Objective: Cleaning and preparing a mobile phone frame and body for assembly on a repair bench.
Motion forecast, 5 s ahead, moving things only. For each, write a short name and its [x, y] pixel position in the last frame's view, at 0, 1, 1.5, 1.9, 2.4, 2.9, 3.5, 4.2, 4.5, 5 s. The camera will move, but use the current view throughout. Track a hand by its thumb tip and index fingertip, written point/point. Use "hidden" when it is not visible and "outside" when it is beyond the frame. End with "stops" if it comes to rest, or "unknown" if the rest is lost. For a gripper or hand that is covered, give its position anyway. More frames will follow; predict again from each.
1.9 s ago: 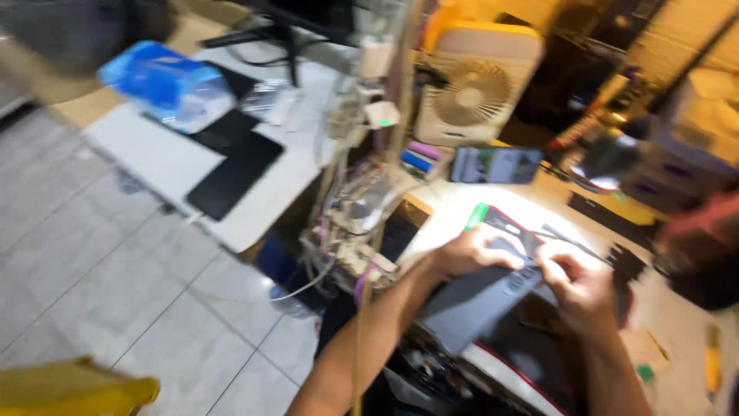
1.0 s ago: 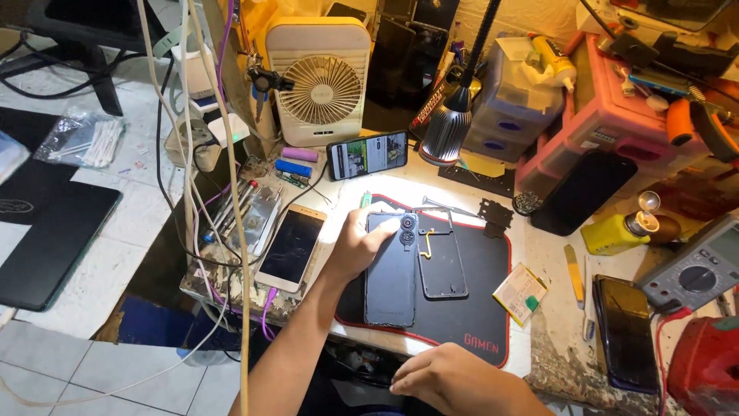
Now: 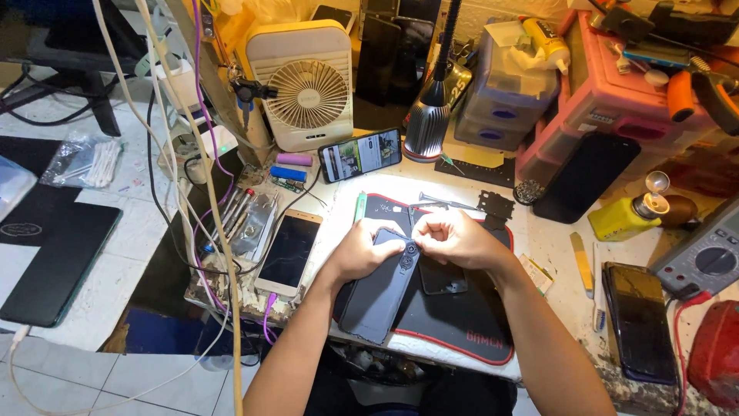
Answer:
blue-gray phone body with camera lenses: [380, 288] [376, 283] [378, 267] [381, 272] [385, 256] stops
left hand: [404, 242]/[411, 244] [403, 239]/[409, 238] [416, 227]/[419, 221] [419, 229]/[423, 230] [406, 214]/[411, 218] [403, 211]/[407, 215] [399, 209]/[401, 213] stops
right hand: [417, 241]/[419, 248] [413, 238]/[410, 241] [426, 233]/[422, 239] [424, 228]/[430, 239] [541, 216]/[534, 241] [547, 218]/[550, 210] [578, 210]/[602, 197] [582, 208]/[604, 193] [625, 172]/[606, 197] [610, 168]/[625, 166]

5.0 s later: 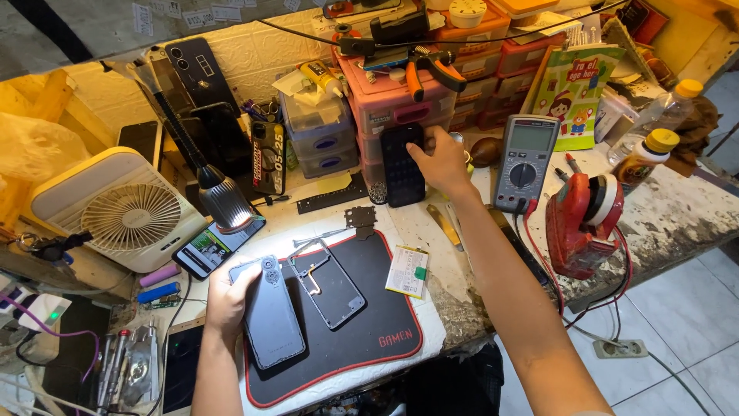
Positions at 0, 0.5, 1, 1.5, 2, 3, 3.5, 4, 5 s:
left hand: [261, 265]/[269, 265] [264, 265]/[271, 266] [278, 271]/[286, 267] [290, 273]/[289, 283] [286, 266]/[285, 277] [285, 273]/[282, 285] stops
right hand: [409, 145]/[422, 137] [409, 144]/[427, 137] [274, 266]/[279, 270] [295, 270]/[299, 276] [297, 264]/[298, 267] [294, 264]/[295, 270] [293, 262]/[289, 267] [301, 241]/[304, 245] [291, 254]/[289, 259]

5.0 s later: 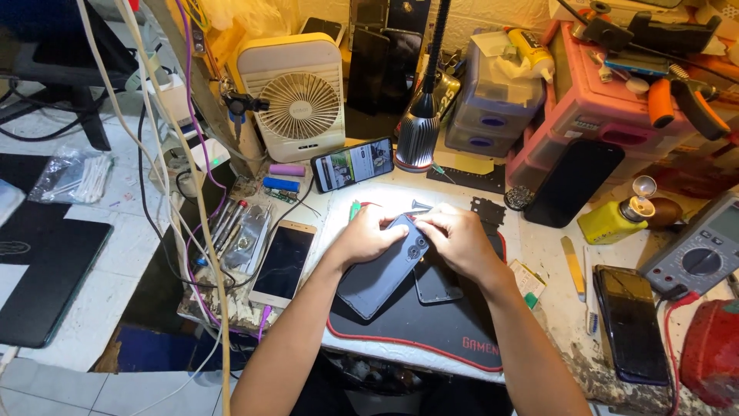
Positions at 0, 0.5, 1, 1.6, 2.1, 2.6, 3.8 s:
blue-gray phone body with camera lenses: [382, 268] [379, 272] [382, 266] [391, 268] [390, 286] [387, 284] [495, 170]
left hand: [406, 232]/[400, 239] [403, 233]/[397, 241] [409, 230]/[402, 240] [406, 229]/[402, 239] [410, 249]/[412, 257] [409, 244]/[407, 252] [476, 148]/[477, 142]
right hand: [423, 221]/[417, 224] [413, 229]/[416, 231] [421, 223]/[414, 224] [424, 228]/[424, 239] [416, 236]/[431, 257] [419, 233]/[414, 243] [524, 192]/[503, 201]

